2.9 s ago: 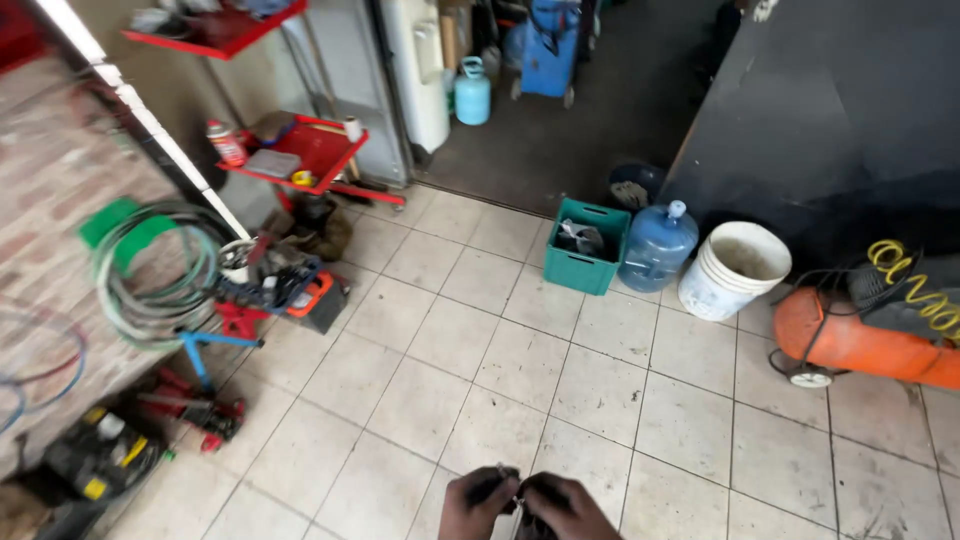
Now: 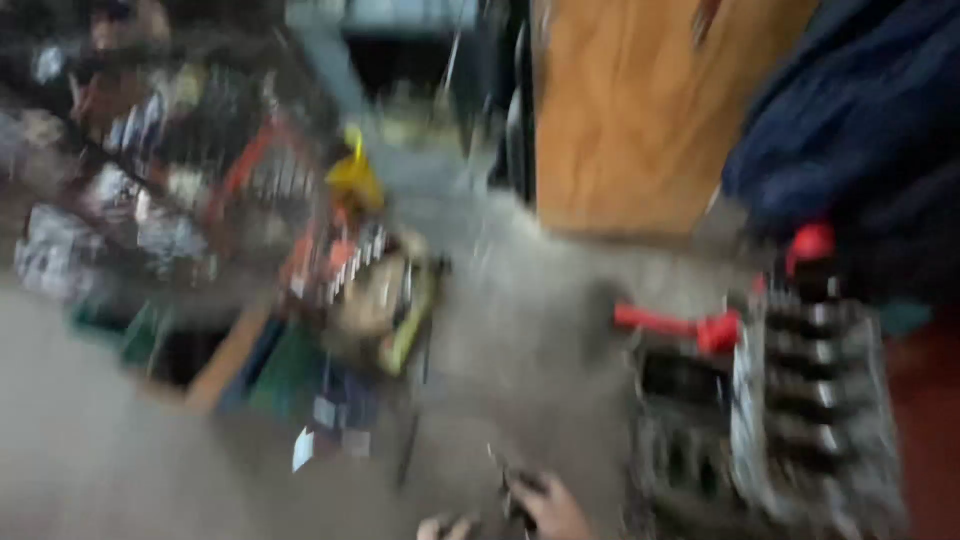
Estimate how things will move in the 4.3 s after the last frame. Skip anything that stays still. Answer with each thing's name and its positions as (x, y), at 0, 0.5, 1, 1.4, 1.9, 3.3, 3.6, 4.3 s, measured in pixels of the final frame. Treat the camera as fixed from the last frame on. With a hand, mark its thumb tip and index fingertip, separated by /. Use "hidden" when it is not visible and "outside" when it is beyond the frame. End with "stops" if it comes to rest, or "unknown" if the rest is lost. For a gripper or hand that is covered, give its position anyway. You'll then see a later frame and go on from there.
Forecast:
bent wire soldering tip with nuts: (502, 468) (503, 256) (446, 176) (395, 102) (341, 58) (260, 14) (205, 36) (135, 12)
left hand: (471, 519)/(454, 514) (504, 247)/(504, 250) (440, 157)/(439, 164) (388, 86)/(390, 91) (345, 59)/(345, 67) (263, 12)/(265, 15) (212, 39)/(213, 42) (143, 22)/(143, 23)
right hand: (512, 483)/(527, 485) (513, 277)/(509, 286) (460, 192)/(457, 197) (412, 115)/(410, 122) (347, 49)/(350, 55) unknown

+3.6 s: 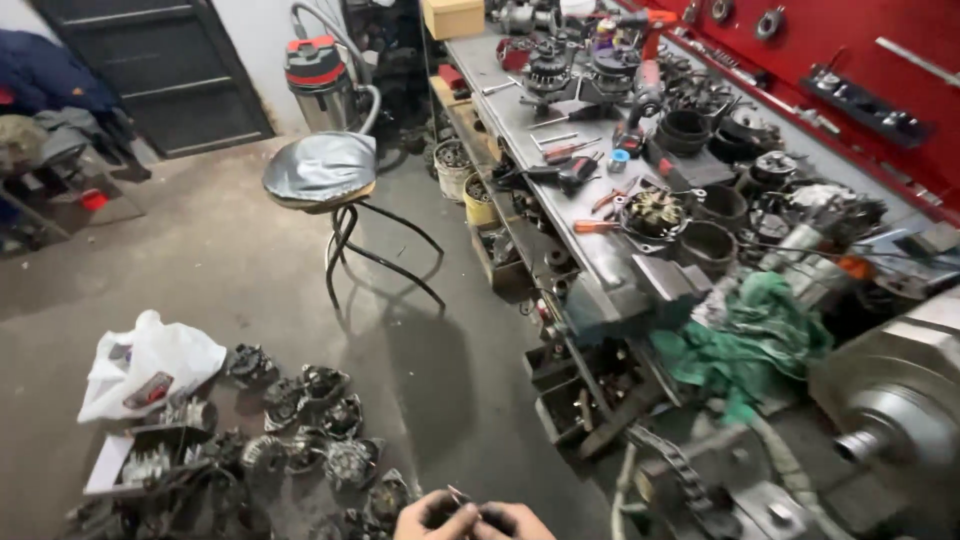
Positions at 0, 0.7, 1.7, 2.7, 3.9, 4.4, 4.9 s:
bent wire soldering tip with nuts: (459, 498) (423, 243) (529, 129) (577, 156) (592, 178) (598, 195) (604, 173)
black soldering gun with red label: (570, 174) (570, 174) (570, 174) (570, 174) (579, 174) (579, 182) (556, 138)
left hand: (466, 516)/(468, 508) (421, 265)/(424, 258) (515, 115)/(520, 121) (570, 152)/(569, 161) (563, 172)/(574, 160) (553, 173)/(581, 159) (536, 131)/(570, 123)
right hand: (478, 526)/(471, 527) (429, 243)/(425, 251) (531, 145)/(525, 146) (570, 163)/(577, 164) (588, 177)/(588, 180) (595, 193)/(596, 196) (597, 173)/(605, 174)

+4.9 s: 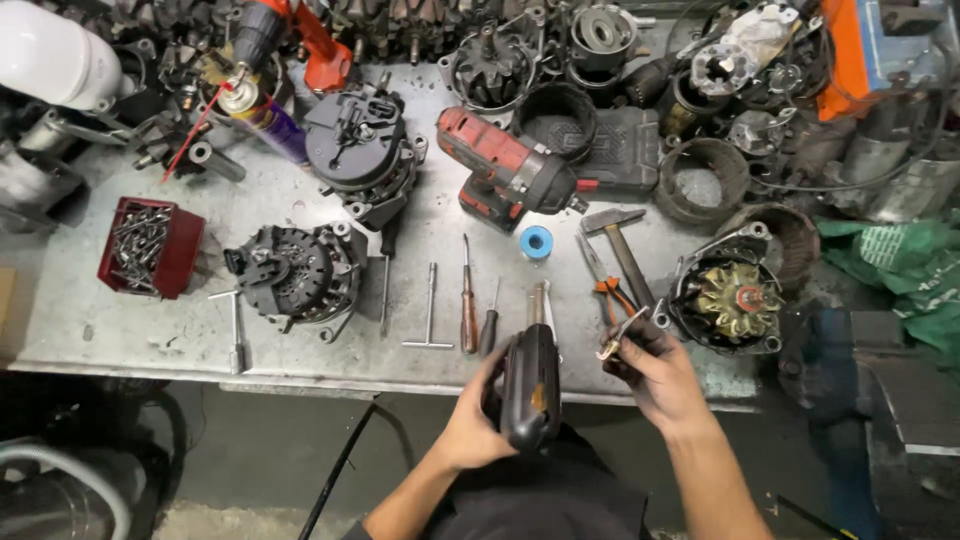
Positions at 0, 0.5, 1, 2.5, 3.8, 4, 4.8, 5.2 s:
bent wire soldering tip with nuts: (622, 332) (568, 309) (544, 319) (506, 389) (547, 415) (565, 421) (574, 427) (566, 366)
black soldering gun with red label: (531, 384) (470, 442) (462, 474) (435, 495) (443, 494) (444, 496) (451, 490) (472, 460)
left hand: (536, 444)/(510, 343) (477, 470)/(476, 395) (386, 531)/(459, 427) (395, 536)/(450, 444) outside/(449, 445) outside/(448, 448) (424, 538)/(447, 445) (468, 495)/(459, 409)
right hand: (625, 347)/(620, 328) (569, 323)/(560, 307) (547, 334)/(540, 318) (503, 400)/(496, 389) (539, 431)/(534, 409) (552, 440)/(539, 419) (557, 455)/(555, 422) (548, 389)/(546, 361)

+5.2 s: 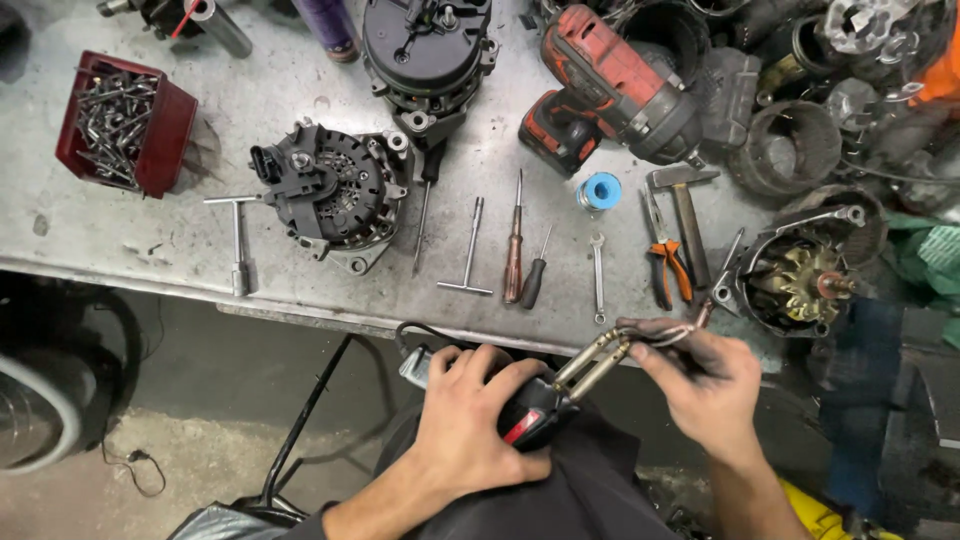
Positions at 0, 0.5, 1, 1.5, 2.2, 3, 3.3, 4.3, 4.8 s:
bent wire soldering tip with nuts: (663, 334) (661, 321) (658, 326) (656, 309) (652, 316) (648, 301) (639, 296) (583, 269) (597, 285)
black soldering gun with red label: (530, 415) (543, 410) (548, 409) (545, 408) (544, 404) (542, 395) (541, 392) (551, 407) (559, 424)
left hand: (542, 457)/(542, 369) (557, 445)/(558, 361) (560, 446)/(561, 362) (555, 441)/(558, 361) (549, 440)/(553, 360) (551, 433)/(549, 351) (547, 431)/(545, 347) (587, 355)/(559, 346) (596, 361)/(571, 290)
right hand: (636, 356)/(641, 327) (644, 346)/(647, 321) (638, 339)/(642, 319) (636, 327)/(640, 308) (634, 343)/(639, 314) (634, 327)/(630, 301) (621, 314)/(619, 300) (568, 288)/(573, 286) (586, 304)/(616, 333)

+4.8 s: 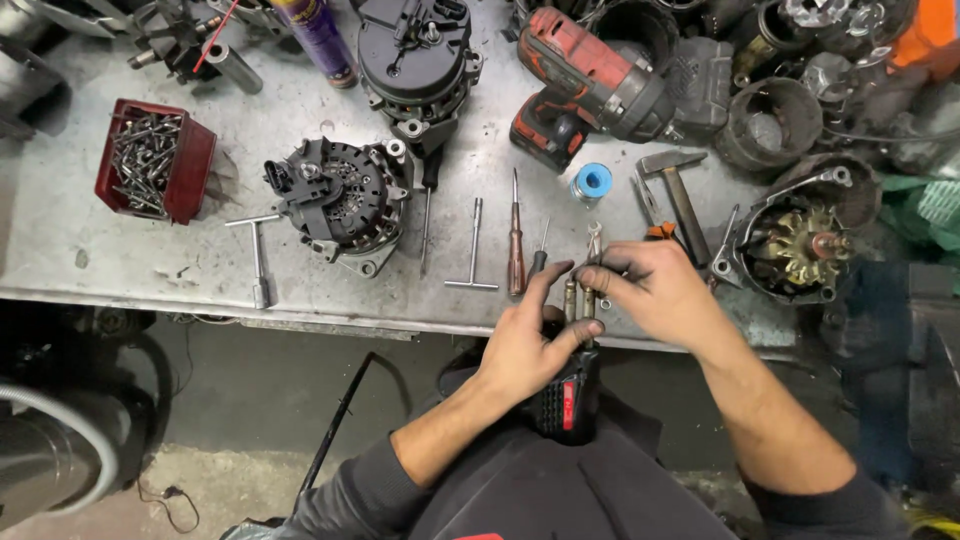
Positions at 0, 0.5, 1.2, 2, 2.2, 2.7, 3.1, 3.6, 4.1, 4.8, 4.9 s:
bent wire soldering tip with nuts: (590, 255) (585, 255) (574, 259) (573, 267) (568, 269) (571, 276) (572, 273) (579, 265) (579, 261) (569, 255) (570, 254)
left hand: (597, 328)/(567, 266) (588, 327)/(566, 278) (545, 288)/(554, 280) (542, 295)/(553, 288) (538, 297)/(553, 291) (541, 304)/(556, 299) (546, 307)/(560, 300) (591, 390)/(564, 329) (586, 386)/(558, 341) (594, 372)/(554, 335) (595, 371)/(554, 333)
right hand: (581, 274)/(613, 300) (576, 278)/(606, 294) (573, 275)/(590, 294) (579, 293)/(582, 286) (585, 297)/(581, 275) (579, 296)/(584, 305) (572, 303)/(590, 302) (573, 292)/(594, 303) (552, 294)/(551, 282) (553, 292)/(554, 262) (555, 291)/(564, 259)

